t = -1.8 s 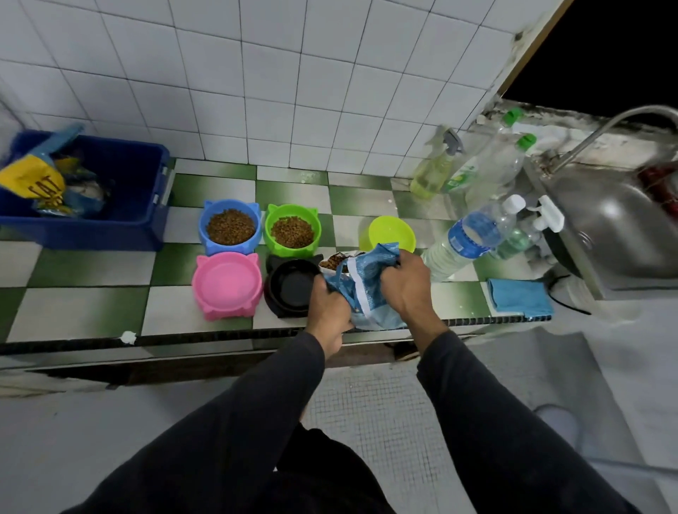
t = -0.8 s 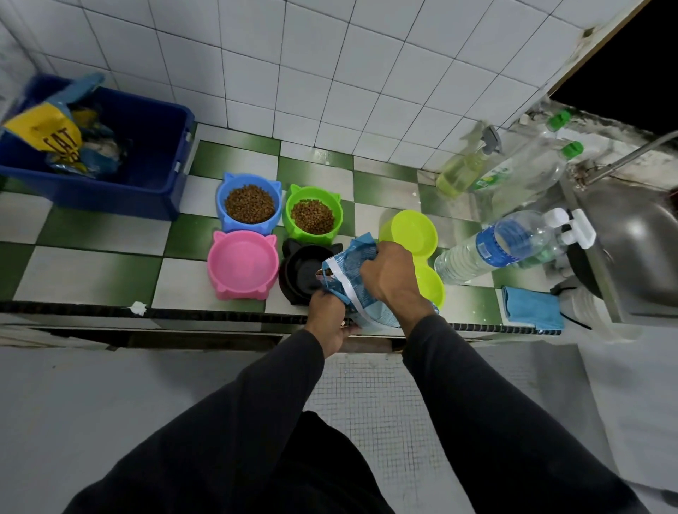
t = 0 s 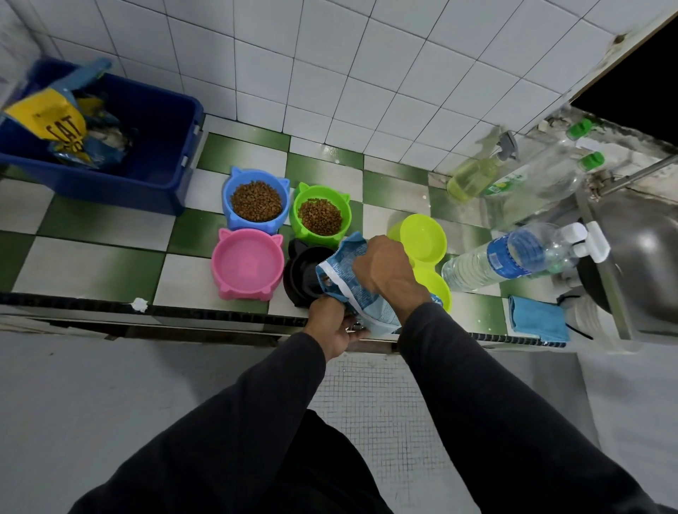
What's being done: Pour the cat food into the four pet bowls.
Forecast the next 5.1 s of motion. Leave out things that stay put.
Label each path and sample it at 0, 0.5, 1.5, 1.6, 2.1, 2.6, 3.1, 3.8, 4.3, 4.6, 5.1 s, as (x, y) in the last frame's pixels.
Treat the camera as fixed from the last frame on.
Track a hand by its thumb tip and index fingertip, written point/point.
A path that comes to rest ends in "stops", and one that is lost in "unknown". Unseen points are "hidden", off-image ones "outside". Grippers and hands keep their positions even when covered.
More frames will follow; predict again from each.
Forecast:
blue cat food bag: (351, 278) (346, 279) (347, 279) (348, 279) (352, 278) (352, 278) (355, 278) (366, 294) (360, 289) (342, 278) (315, 259)
left hand: (346, 299)/(359, 295) (348, 300)/(361, 298) (349, 298)/(360, 297) (350, 300)/(361, 297) (353, 296)/(362, 295) (349, 297)/(360, 295) (353, 295)/(362, 295) (353, 300)/(361, 294) (338, 302)/(343, 283) (327, 286)/(320, 266) (312, 270)/(303, 258)
right hand: (363, 259)/(374, 254) (358, 256)/(367, 255) (357, 255)/(368, 255) (358, 254)/(369, 254) (361, 253)/(373, 251) (363, 255)/(373, 251) (368, 258)/(378, 254) (389, 277)/(384, 280) (389, 284)/(378, 269) (372, 270)/(364, 257) (337, 246)/(331, 240)

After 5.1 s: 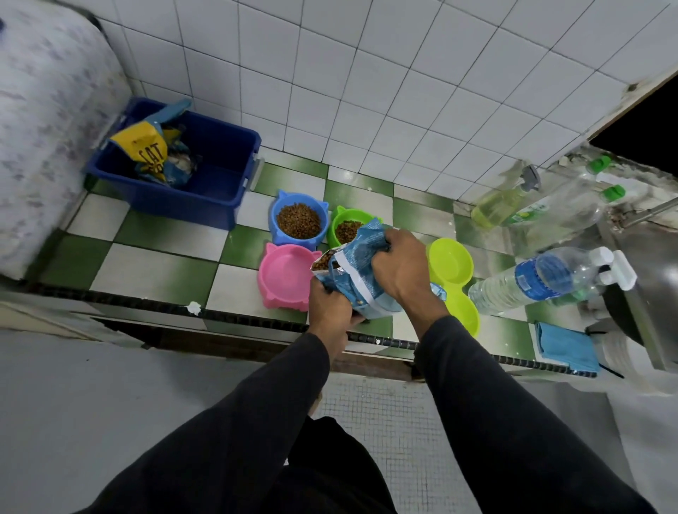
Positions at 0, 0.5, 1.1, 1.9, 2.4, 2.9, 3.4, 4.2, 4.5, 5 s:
blue cat food bag: (358, 270) (345, 263) (333, 260) (328, 264) (324, 265) (324, 263) (322, 263) (322, 262) stops
left hand: (353, 281)/(345, 271) (343, 274)/(342, 264) (338, 276)/(345, 268) (338, 278)/(350, 274) (333, 279)/(344, 272) (338, 283)/(347, 275) (336, 281)/(346, 272) (335, 283)/(346, 274) (336, 281)/(346, 273) (339, 280)/(348, 272)
right hand: (382, 257)/(375, 253) (359, 243)/(361, 243) (331, 233)/(342, 238) (330, 237)/(337, 240) (325, 241)/(331, 242) (325, 237)/(332, 239) (325, 238)/(331, 239) (324, 237)/(329, 238) (325, 237)/(330, 238) (329, 237)/(337, 241)

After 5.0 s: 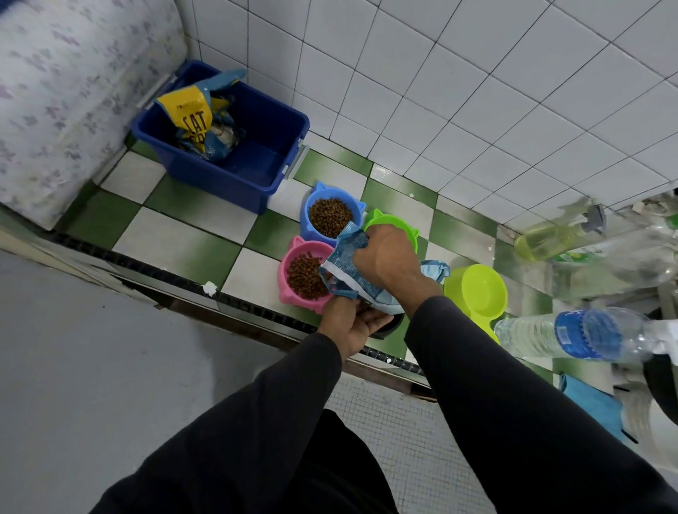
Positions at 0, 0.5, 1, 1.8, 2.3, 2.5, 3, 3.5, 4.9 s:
blue cat food bag: (355, 271) (357, 270) (357, 267) (411, 266) (442, 244) (453, 234) (451, 206) (402, 177) (243, 134)
left hand: (363, 291)/(373, 284) (363, 291)/(373, 285) (359, 284)/(369, 281) (388, 274)/(386, 242) (421, 231)/(430, 222) (433, 210)/(441, 209) (430, 164)/(425, 176) (379, 126)/(368, 141) (254, 91)/(263, 97)
right hand: (362, 247)/(370, 254) (364, 245)/(372, 249) (367, 244)/(372, 251) (433, 262)/(433, 251) (467, 244)/(456, 224) (474, 235)/(464, 214) (483, 212)/(488, 201) (439, 181)/(434, 180) (246, 139)/(251, 151)

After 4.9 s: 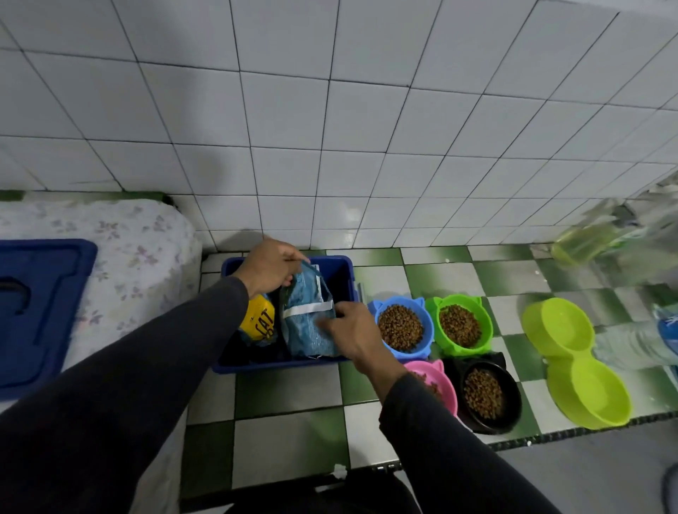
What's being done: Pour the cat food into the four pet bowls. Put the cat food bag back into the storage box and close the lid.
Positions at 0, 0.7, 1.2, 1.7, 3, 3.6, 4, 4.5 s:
blue box lid with black handle: (27, 309) (27, 309) (27, 309) (27, 309) (3, 303) (228, 293) (291, 302) (292, 308)
left hand: (296, 264)/(306, 265) (281, 275)/(291, 263) (238, 325)/(217, 296) (25, 398)/(3, 367) outside (168, 286)/(151, 262) (238, 298)/(232, 280) (219, 326)/(229, 296)
right hand: (319, 320)/(325, 326) (321, 310)/(338, 268) (291, 305)/(290, 265) (124, 361)/(132, 319) (30, 303)/(68, 255) (269, 285)/(286, 252) (334, 296)/(344, 269) (350, 314)/(346, 275)

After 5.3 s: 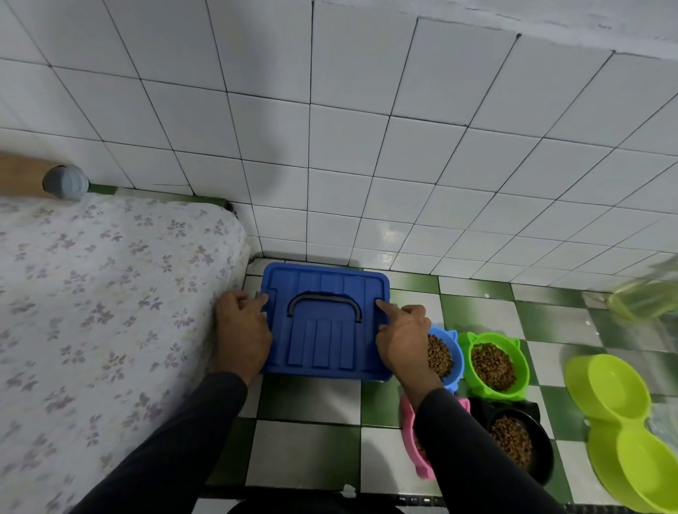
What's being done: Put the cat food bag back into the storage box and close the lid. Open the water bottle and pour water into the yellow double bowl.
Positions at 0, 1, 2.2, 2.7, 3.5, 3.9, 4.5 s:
blue box lid with black handle: (323, 320) (323, 320) (364, 340) hidden hidden hidden hidden
left hand: (261, 319)/(258, 298) (262, 318)/(261, 313) (552, 388)/(528, 360) outside outside outside outside
right hand: (384, 325)/(380, 298) (376, 331)/(382, 315) (626, 455)/(666, 434) outside outside outside outside

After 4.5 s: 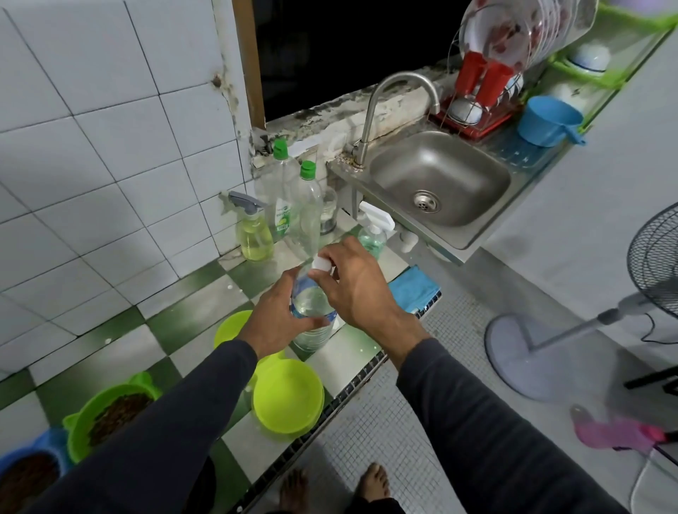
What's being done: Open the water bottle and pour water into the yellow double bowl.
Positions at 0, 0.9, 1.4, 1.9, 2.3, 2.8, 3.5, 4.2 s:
white bottle cap: (322, 264) (323, 265) (323, 265) (323, 264) (322, 264) (322, 264) (361, 288) hidden
left hand: (332, 320)/(311, 272) (325, 329)/(311, 286) (324, 327)/(310, 287) (325, 326)/(311, 285) (323, 327)/(310, 286) (322, 329)/(310, 287) (310, 315)/(290, 265) (317, 292)/(313, 258)
right hand: (313, 271)/(322, 264) (311, 273)/(319, 261) (307, 274)/(318, 259) (306, 269)/(319, 260) (300, 273)/(321, 259) (306, 271)/(315, 256) (353, 292)/(359, 283) (335, 374)/(337, 358)

